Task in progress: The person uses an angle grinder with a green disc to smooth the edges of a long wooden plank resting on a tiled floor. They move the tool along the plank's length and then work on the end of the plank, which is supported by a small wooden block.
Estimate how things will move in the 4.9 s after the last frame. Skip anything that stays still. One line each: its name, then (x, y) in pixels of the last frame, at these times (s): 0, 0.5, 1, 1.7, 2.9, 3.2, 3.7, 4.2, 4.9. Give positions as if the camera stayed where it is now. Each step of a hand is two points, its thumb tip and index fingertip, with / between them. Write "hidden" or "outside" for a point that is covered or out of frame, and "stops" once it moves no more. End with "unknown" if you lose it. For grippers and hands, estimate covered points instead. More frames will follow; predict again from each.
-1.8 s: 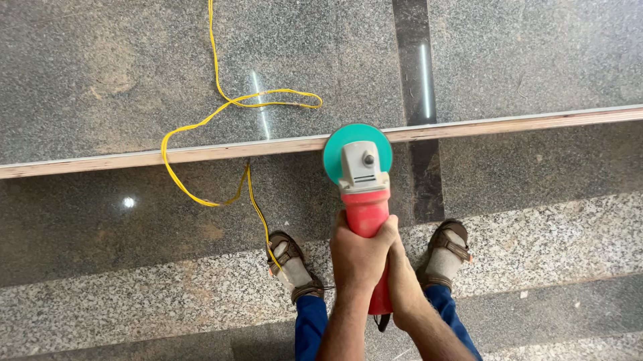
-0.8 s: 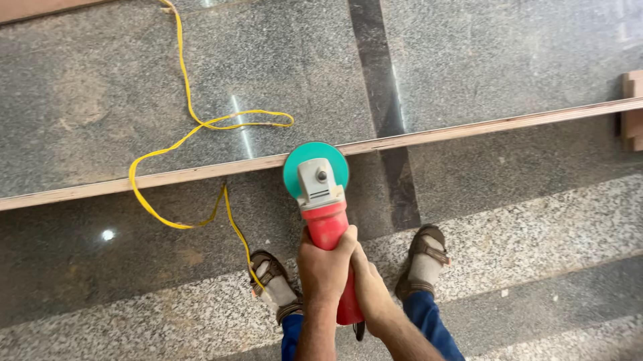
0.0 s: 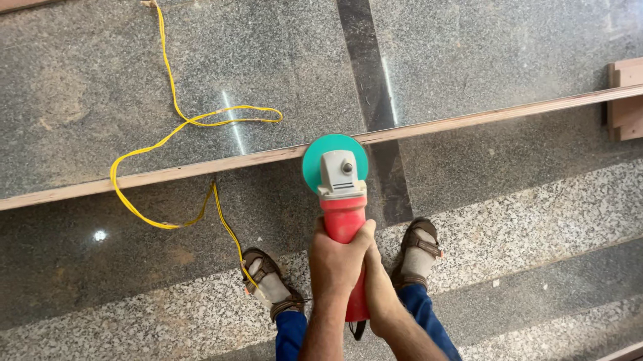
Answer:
red angle grinder with green disc: (344, 215) (362, 211) (347, 212) (379, 207) (332, 214) (340, 209) (349, 206) (315, 207) (306, 205)
left hand: (372, 224)/(346, 219) (388, 221)/(364, 216) (376, 218)/(352, 210) (411, 215)/(380, 206) (361, 219)/(335, 211) (367, 219)/(346, 215) (376, 215)/(351, 209) (345, 213)/(321, 205) (335, 210)/(311, 205)
right hand: (374, 242)/(346, 249) (393, 241)/(363, 252) (380, 238)/(360, 237) (410, 234)/(378, 241) (367, 238)/(344, 243) (369, 239)/(347, 238) (378, 232)/(351, 241) (350, 229)/(328, 243) (345, 227)/(325, 239)

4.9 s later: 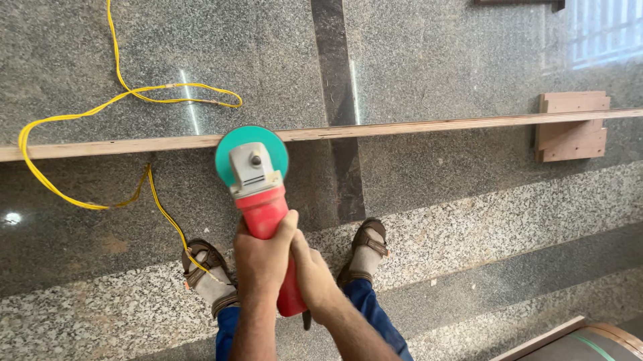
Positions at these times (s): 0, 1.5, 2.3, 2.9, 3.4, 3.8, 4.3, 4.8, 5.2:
red angle grinder with green disc: (262, 208) (283, 201) (301, 207) (290, 211) (284, 210) (283, 213) (290, 210) (330, 200) (253, 210)
left hand: (294, 214)/(268, 207) (308, 212)/(284, 207) (320, 220)/(297, 212) (310, 221)/(289, 214) (306, 219)/(281, 215) (310, 220)/(284, 214) (315, 218)/(290, 213) (349, 214)/(321, 205) (280, 217)/(253, 212)
right hand: (303, 232)/(279, 244) (321, 231)/(300, 242) (330, 237)/(308, 251) (324, 237)/(304, 250) (318, 233)/(295, 245) (322, 233)/(301, 239) (326, 234)/(302, 247) (356, 229)/(322, 238) (295, 233)/(276, 245)

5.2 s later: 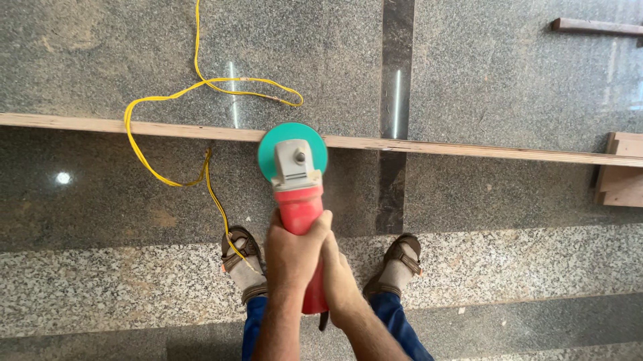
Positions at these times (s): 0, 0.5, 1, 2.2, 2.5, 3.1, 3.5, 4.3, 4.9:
red angle grinder with green disc: (299, 205) (326, 211) (351, 210) (368, 207) (363, 210) (359, 212) (391, 213) (322, 209) (334, 214)
left hand: (329, 215)/(301, 206) (353, 223)/(329, 212) (374, 224)/(348, 217) (393, 221)/(368, 213) (391, 222)/(363, 214) (390, 221)/(363, 214) (418, 227)/(390, 217) (354, 219)/(332, 212) (363, 226)/(340, 218)
right hand: (336, 233)/(312, 242) (357, 241)/(331, 251) (373, 242)/(343, 250) (391, 240)/(358, 243) (391, 242)/(362, 244) (391, 242)/(360, 248) (416, 245)/(376, 248) (357, 239)/(328, 254) (365, 246)/(338, 253)

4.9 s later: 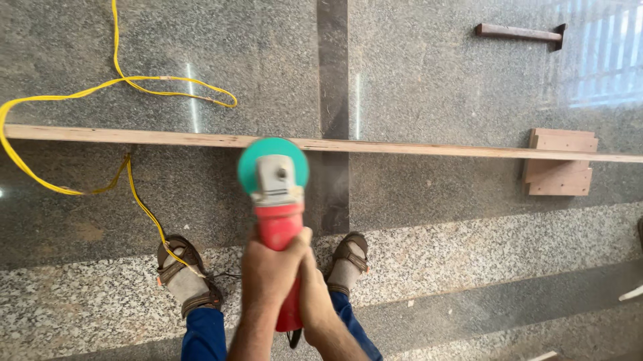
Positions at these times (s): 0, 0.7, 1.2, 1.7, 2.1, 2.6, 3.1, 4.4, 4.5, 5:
red angle grinder with green disc: (279, 221) (341, 215) (341, 215) (330, 215) (341, 214) (354, 210) (351, 209) (350, 212) (365, 211) (337, 213)
left hand: (306, 233)/(285, 225) (359, 229)/(332, 214) (364, 227)/(336, 215) (357, 228)/(331, 219) (365, 226)/(337, 220) (377, 226)/(346, 215) (375, 224)/(347, 215) (376, 223)/(344, 217) (390, 221)/(355, 214) (367, 221)/(338, 215)
right hand: (313, 251)/(287, 260) (359, 245)/(322, 246) (365, 246)/(332, 250) (359, 245)/(330, 251) (368, 243)/(331, 250) (378, 245)/(347, 251) (375, 240)/(341, 243) (377, 237)/(345, 245) (387, 236)/(355, 242) (369, 237)/(340, 245)

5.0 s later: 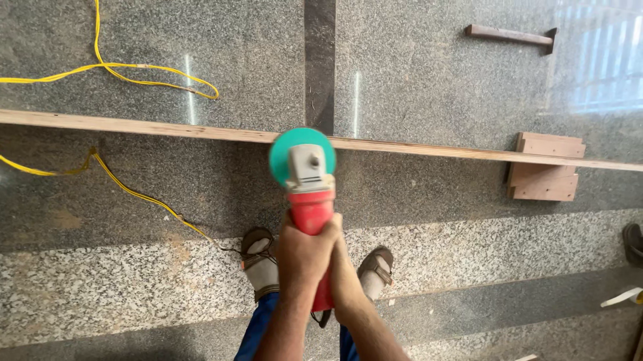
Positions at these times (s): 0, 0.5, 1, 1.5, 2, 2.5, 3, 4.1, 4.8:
red angle grinder with green disc: (311, 208) (296, 210) (329, 202) (354, 205) (355, 210) (317, 207) (315, 200) (306, 199) (317, 201)
left hand: (337, 217)/(311, 209) (324, 218)/(297, 210) (352, 216)/(325, 207) (374, 221)/(342, 211) (377, 224)/(347, 216) (345, 216)/(316, 208) (348, 211)/(322, 203) (333, 209)/(306, 202) (346, 213)/(317, 208)
right hand: (341, 233)/(315, 240) (330, 236)/(306, 244) (354, 233)/(328, 240) (373, 239)/(339, 244) (377, 243)/(346, 249) (347, 234)/(329, 239) (351, 233)/(334, 237) (338, 229)/(314, 240) (350, 231)/(321, 237)

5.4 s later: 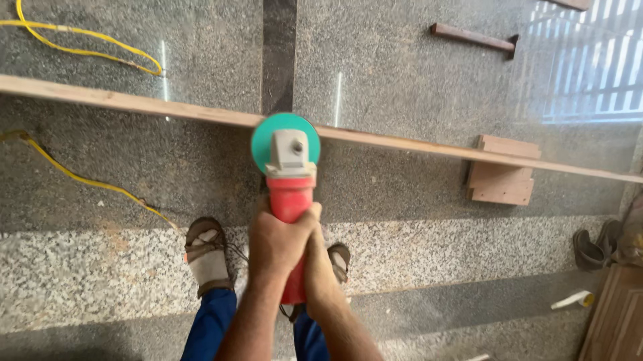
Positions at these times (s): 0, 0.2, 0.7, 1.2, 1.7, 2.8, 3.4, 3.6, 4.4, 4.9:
red angle grinder with green disc: (290, 196) (299, 189) (296, 191) (298, 193) (338, 196) (306, 198) (266, 190) (286, 195) (262, 226) (280, 184)
left hand: (316, 207)/(289, 199) (323, 200)/(294, 192) (323, 204)/(298, 194) (325, 205)/(296, 196) (358, 214)/(330, 201) (334, 211)/(306, 200) (296, 203)/(271, 197) (313, 209)/(286, 200) (296, 243)/(274, 228) (309, 201)/(283, 195)
right hand: (323, 226)/(295, 232) (327, 221)/(301, 227) (327, 221)/(299, 226) (327, 222)/(298, 227) (359, 231)/(319, 233) (335, 228)/(299, 236) (302, 219)/(272, 227) (316, 226)/(287, 235) (269, 341)/(281, 285) (251, 285)/(269, 241)

